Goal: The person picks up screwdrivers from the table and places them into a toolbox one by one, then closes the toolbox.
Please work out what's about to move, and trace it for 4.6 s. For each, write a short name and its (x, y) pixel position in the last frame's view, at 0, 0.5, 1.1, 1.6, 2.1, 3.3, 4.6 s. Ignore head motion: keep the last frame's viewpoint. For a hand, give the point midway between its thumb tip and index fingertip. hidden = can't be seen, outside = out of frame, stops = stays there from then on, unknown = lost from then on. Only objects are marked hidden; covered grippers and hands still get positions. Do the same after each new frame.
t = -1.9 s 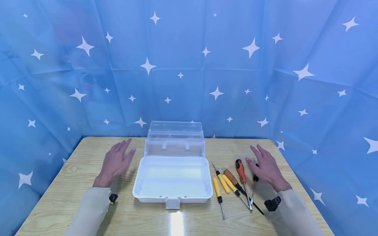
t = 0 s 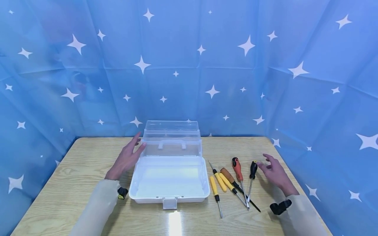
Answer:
left hand: (147, 138) (148, 134) (152, 132) stops

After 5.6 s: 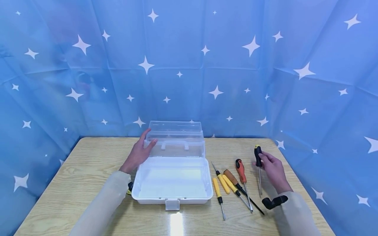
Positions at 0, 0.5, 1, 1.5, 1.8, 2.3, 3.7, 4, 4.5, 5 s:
black screwdriver with yellow cap: (259, 165) (255, 160) (246, 157) (238, 156) (235, 157) (230, 157) (211, 159) (206, 160) (199, 161) (192, 165)
right hand: (266, 152) (258, 147) (245, 145) (235, 146) (232, 147) (225, 147) (207, 151) (202, 153) (194, 154) (187, 159)

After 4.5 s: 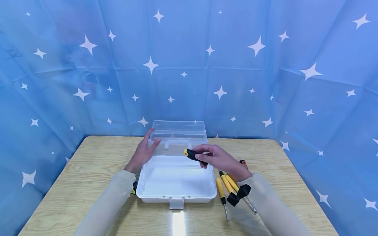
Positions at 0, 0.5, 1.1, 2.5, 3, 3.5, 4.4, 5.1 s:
black screwdriver with yellow cap: (203, 161) (196, 165) (188, 169) (178, 182) (178, 186) (178, 189) (179, 193) (179, 194)
right hand: (198, 154) (190, 159) (182, 165) (172, 181) (172, 185) (173, 187) (173, 191) (174, 194)

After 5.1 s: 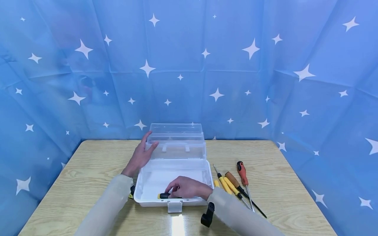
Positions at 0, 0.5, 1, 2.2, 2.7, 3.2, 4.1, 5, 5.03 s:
right hand: (171, 197) (172, 198) (173, 197) (173, 192) (174, 188) (178, 186) (190, 178) (206, 167) (206, 167)

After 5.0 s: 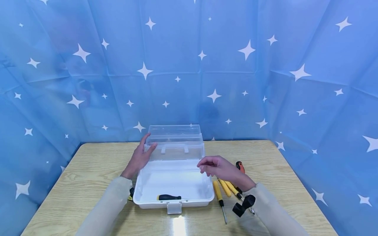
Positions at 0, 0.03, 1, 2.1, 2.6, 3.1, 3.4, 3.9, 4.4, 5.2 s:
red and black screwdriver: (241, 168) (241, 168) (241, 168) (241, 168) (241, 168) (241, 168) (241, 168) (243, 181) stops
right hand: (204, 168) (205, 168) (216, 164) (237, 160) (242, 160) (246, 161) (247, 161) (245, 165) stops

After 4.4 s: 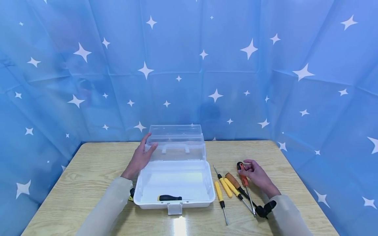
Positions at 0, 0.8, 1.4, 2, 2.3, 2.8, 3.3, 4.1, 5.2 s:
red and black screwdriver: (245, 184) (245, 183) (246, 182) (246, 181) (246, 180) (247, 179) (247, 176) (246, 170) (243, 165)
right hand: (246, 166) (245, 167) (246, 166) (245, 164) (246, 163) (247, 162) (247, 158) (247, 153) (240, 149)

